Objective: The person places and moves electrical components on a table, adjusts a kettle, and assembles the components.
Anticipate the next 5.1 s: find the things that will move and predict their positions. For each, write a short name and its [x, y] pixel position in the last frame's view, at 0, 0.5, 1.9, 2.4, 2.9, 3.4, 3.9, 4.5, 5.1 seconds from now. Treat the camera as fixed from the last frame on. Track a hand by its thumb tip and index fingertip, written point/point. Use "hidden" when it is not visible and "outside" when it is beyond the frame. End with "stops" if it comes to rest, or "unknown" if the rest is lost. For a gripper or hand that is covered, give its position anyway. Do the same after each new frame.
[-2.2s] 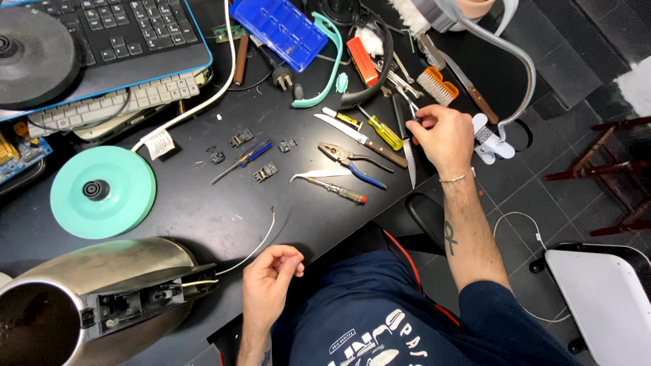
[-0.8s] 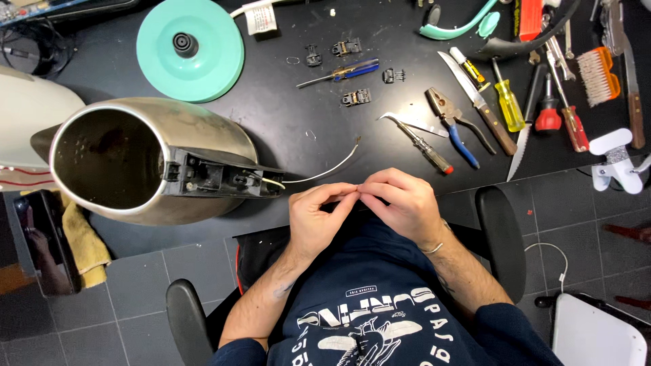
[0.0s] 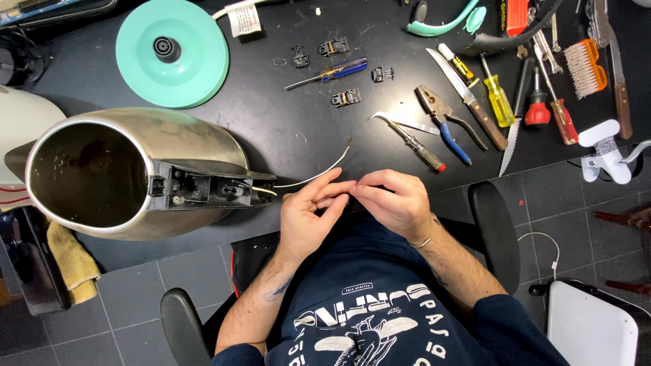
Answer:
left hand: [344, 197]/[340, 169] [349, 199]/[342, 172] [353, 199]/[345, 175] [345, 193]/[344, 182] [343, 192]/[345, 184] [352, 200]/[347, 180] [356, 206]/[350, 182] [266, 237]/[267, 237] [273, 203]/[253, 197]
right hand: [355, 183]/[353, 190] [355, 187]/[355, 195] [427, 86]/[429, 90] [422, 67]/[423, 71] [420, 69]/[421, 69] [386, 152]/[386, 154] [354, 182]/[363, 169] [333, 183]/[329, 150] [278, 199]/[283, 186]

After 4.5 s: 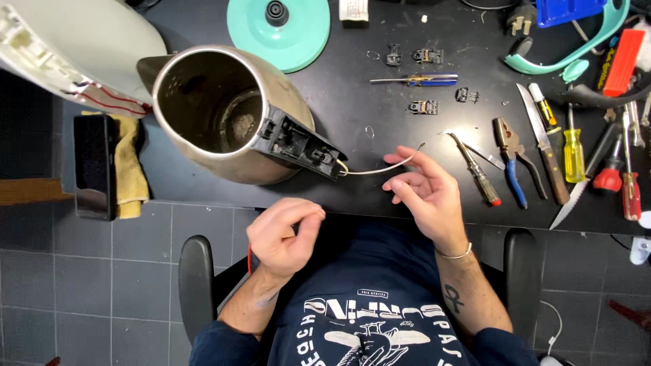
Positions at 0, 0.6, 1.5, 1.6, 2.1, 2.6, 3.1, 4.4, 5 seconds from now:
stainless steel kettle with black handle: [234, 117] [239, 117] [235, 133] [234, 132] [217, 131] [189, 122] [188, 138] stops
left hand: [326, 211]/[328, 211] [343, 182]/[326, 171] [323, 237]/[318, 183] [322, 222]/[309, 190] [217, 251]/[249, 226] [170, 241]/[208, 219] [188, 320]/[176, 269] [389, 204]/[388, 209] [370, 185]/[373, 184]
right hand: [393, 183]/[398, 151] [349, 180]/[358, 169] [313, 222]/[315, 218] [317, 229]/[314, 223] [282, 256]/[279, 249] [293, 234]/[287, 238] [354, 199]/[342, 200] [396, 59]/[394, 60] [413, 57]/[404, 58]

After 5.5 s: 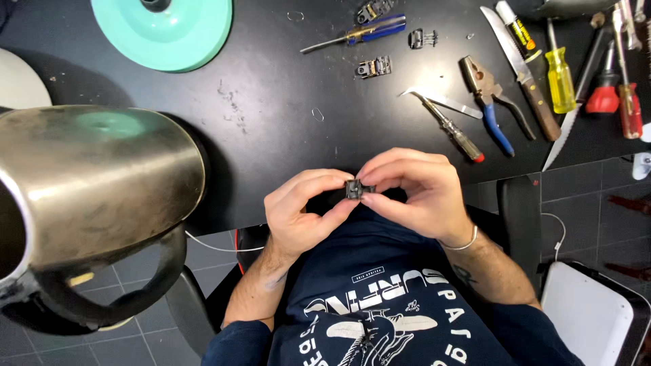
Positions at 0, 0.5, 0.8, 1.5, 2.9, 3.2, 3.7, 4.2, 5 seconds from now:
small black plastic switch rocker: [357, 189] [350, 181] stops
left hand: [360, 196]/[345, 175] [352, 187]/[340, 172] stops
right hand: [358, 199]/[358, 180] [351, 188]/[357, 170] [350, 185]/[357, 167] [352, 182]/[360, 164] [351, 184]/[361, 162] [352, 184]/[362, 160] [352, 184]/[362, 160] [352, 182]/[362, 155] [350, 181]/[361, 155]

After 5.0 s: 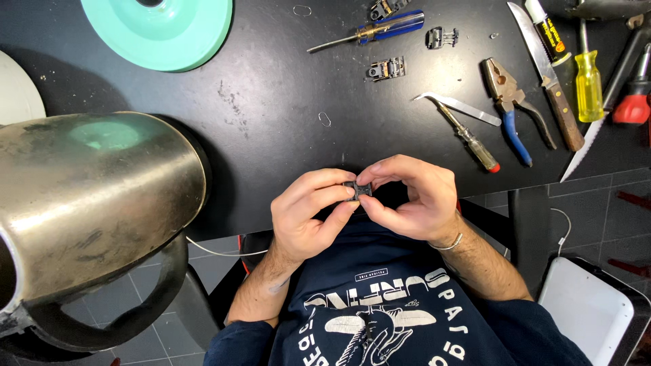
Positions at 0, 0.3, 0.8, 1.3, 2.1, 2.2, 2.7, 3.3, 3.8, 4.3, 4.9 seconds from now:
small black plastic switch rocker: [358, 190] [348, 188] [345, 187] [344, 187] [332, 179] [334, 179] [343, 176] [359, 170] [380, 168] [420, 143] [423, 141]
black switch body with metal contacts: [387, 8] [387, 8] [387, 8] outside [403, 5] [406, 60] [367, 169] [367, 164] stops
left hand: [358, 196]/[357, 187] [352, 195]/[338, 177] [340, 193]/[336, 190] [337, 193]/[335, 182] [333, 189]/[305, 159] [335, 188]/[320, 167] [345, 181]/[340, 179] [350, 175]/[351, 177] [336, 169]/[343, 168] [335, 170]/[343, 167] [353, 180]/[336, 155]
right hand: [357, 192]/[370, 167] [353, 197]/[369, 154] outside outside [412, 17]/outside [411, 77]/[409, 49] [383, 169]/[381, 157] [368, 181]/[367, 170] [384, 181]/[387, 169] [440, 147]/[427, 147] [444, 146]/[431, 145]

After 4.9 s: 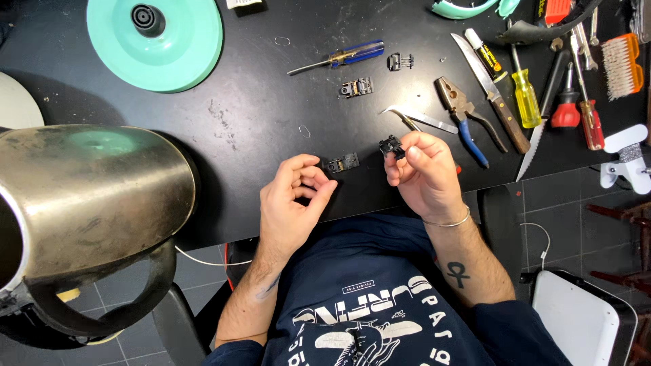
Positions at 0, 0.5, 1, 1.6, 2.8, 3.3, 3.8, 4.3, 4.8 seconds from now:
small black plastic switch rocker: [392, 147] [389, 149] [381, 153] [377, 156] [394, 146] [338, 172] [323, 179] [289, 169] [289, 171]
black switch body with metal contacts: [343, 163] [343, 163] [343, 162] [347, 176] [346, 176] [323, 174] [326, 172] stops
left hand: [332, 182]/[316, 161] [332, 184]/[318, 158] [336, 171]/[332, 150] [342, 182]/[338, 156] [345, 182]/[335, 159] [322, 185]/[310, 152] [320, 186]/[321, 172] [297, 180]/[276, 154] [294, 181]/[273, 153]
right hand: [409, 150]/[400, 151] [406, 151]/[400, 151] [397, 155]/[394, 154] [393, 157]/[390, 159] [411, 143]/[402, 145] [341, 184]/[353, 169] [325, 181]/[329, 178] [320, 136]/[316, 132] [310, 133]/[304, 125]

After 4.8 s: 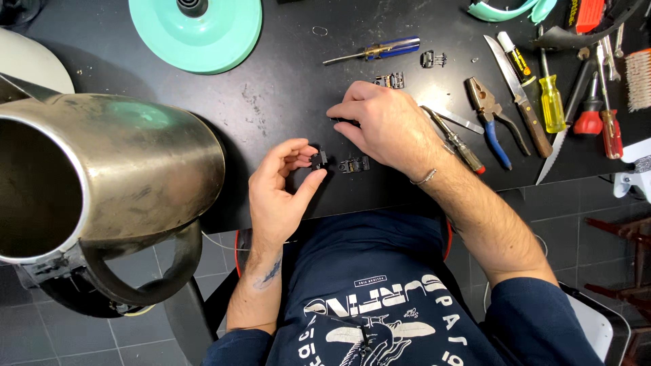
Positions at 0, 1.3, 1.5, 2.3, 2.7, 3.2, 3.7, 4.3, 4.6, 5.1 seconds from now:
small black plastic switch rocker: [319, 161] [320, 160] [318, 158] [319, 159] [319, 159] [324, 162] [361, 160] stops
small wire spring clip: [319, 30] hidden hidden hidden hidden [390, 135] [395, 154] [395, 157] [389, 157] [385, 158]
left hand: [324, 170]/[305, 141] [321, 170]/[307, 145] [320, 170]/[306, 144] [323, 170]/[309, 145] [324, 170]/[307, 143] [329, 170]/[316, 145] [352, 166]/[355, 151] [352, 165]/[353, 150] [355, 166]/[353, 153] [360, 167]/[361, 158]
right hand: [340, 125]/[335, 116] [332, 21]/[333, 31] [332, 24]/[331, 31] [338, 23]/[339, 32] [342, 25]/[330, 25] [395, 146]/[390, 135] [396, 166]/[392, 151] [397, 159]/[394, 155] [394, 159]/[388, 157] [386, 164]/[383, 162]

